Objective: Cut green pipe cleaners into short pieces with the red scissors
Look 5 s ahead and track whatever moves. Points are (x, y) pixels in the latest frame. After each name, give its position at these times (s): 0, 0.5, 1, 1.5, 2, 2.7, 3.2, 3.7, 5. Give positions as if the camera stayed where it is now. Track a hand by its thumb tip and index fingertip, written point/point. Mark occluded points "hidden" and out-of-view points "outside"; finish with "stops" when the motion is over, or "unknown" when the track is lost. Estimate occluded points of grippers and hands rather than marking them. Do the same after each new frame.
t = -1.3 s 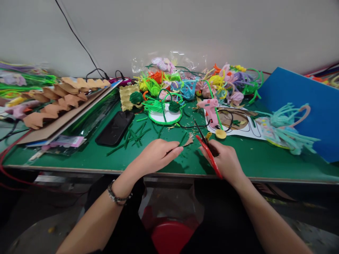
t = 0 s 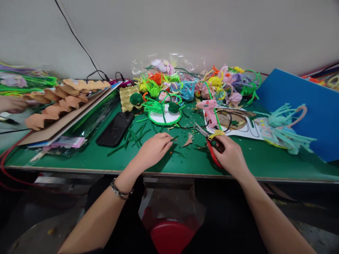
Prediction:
red and yellow handled scissors: (211, 142) (215, 140) (214, 140) (212, 141) (211, 144) (211, 144) (225, 132) (190, 123) (204, 113)
short dark green pipe cleaner: hidden hidden hidden (177, 125) (178, 123) (162, 106) (169, 122) (171, 128) (175, 130)
left hand: (172, 143)/(173, 144) (145, 131)/(147, 136) (143, 135)/(145, 130) (169, 129)/(172, 128) (173, 119)/(173, 120) (158, 96)/(155, 98) (169, 110)/(170, 113) (172, 117)/(173, 123) (174, 135)/(180, 128)
right hand: (211, 145)/(210, 143) (215, 145)/(213, 140) (215, 145)/(213, 140) (215, 146)/(212, 140) (213, 149)/(209, 143) (212, 149)/(210, 144) (212, 134)/(213, 138) (173, 129)/(179, 130) (186, 123)/(194, 123)

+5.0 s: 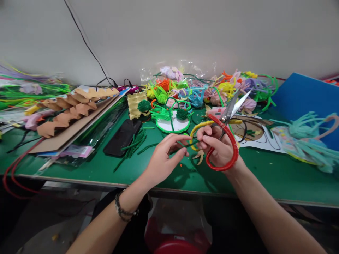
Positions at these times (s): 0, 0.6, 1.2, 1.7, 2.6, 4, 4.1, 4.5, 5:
red and yellow handled scissors: (222, 127) (224, 132) (198, 139) (196, 143) (199, 143) stops
short dark green pipe cleaner: (189, 145) (197, 147) (191, 138) (187, 135) (193, 139) (197, 143) (198, 143) (195, 142) (194, 141)
left hand: (187, 150)/(194, 142) (201, 147)/(201, 157) (190, 134)/(194, 149) (189, 135)/(193, 149) (197, 141)/(200, 157) (202, 146)/(204, 165) (203, 148)/(204, 167) (199, 144)/(201, 163) (197, 143)/(197, 161)
right hand: (201, 138)/(209, 137) (202, 137)/(208, 140) (196, 144)/(203, 146) (191, 147)/(198, 145) (196, 144)/(200, 148) (198, 144)/(201, 145) (199, 144)/(202, 147) (199, 143)/(201, 143) (198, 143)/(205, 147)

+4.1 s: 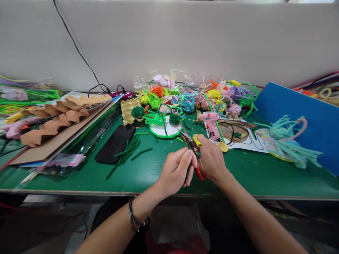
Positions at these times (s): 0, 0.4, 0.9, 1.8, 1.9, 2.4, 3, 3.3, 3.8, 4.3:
short dark green pipe cleaner: (188, 146) (185, 146) (184, 145) (183, 143) (182, 143) (181, 143) (179, 141) (178, 141) (181, 143) (183, 144)
left hand: (192, 150)/(195, 169) (189, 147)/(191, 165) (187, 146)/(188, 164) (186, 146)/(180, 164) (185, 146)/(179, 164) (185, 144)/(177, 163) (183, 143)/(178, 161) (183, 143)/(178, 161) (187, 144)/(180, 163) (188, 145)/(182, 164)
right hand: (190, 147)/(193, 150) (190, 146)/(192, 146) (189, 147)/(195, 150) (188, 150)/(197, 152) (187, 149)/(197, 152) (185, 148)/(198, 153) (187, 147)/(198, 153) (181, 152)/(194, 151) (183, 152)/(195, 151) (185, 152)/(196, 152)

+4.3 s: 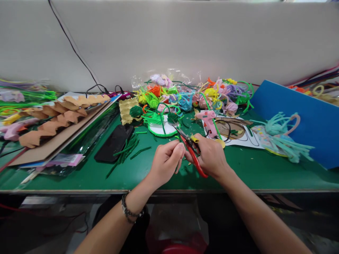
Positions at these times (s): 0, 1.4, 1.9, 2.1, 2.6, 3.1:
red and yellow handled scissors: (190, 146) (191, 146) (193, 141) (192, 139) (216, 128) (209, 132)
short dark green pipe cleaner: (180, 141) (180, 142) (181, 143) (181, 142) (188, 151) (184, 143)
left hand: (185, 142)/(180, 161) (182, 144)/(180, 162) (184, 144)/(182, 161) (187, 142)/(187, 155) (191, 150)/(189, 158) (187, 142)/(190, 150)
right hand: (182, 149)/(193, 149) (184, 147)/(196, 149) (186, 142)/(197, 147) (188, 140)/(199, 146) (195, 136)/(205, 139) (194, 137)/(198, 141)

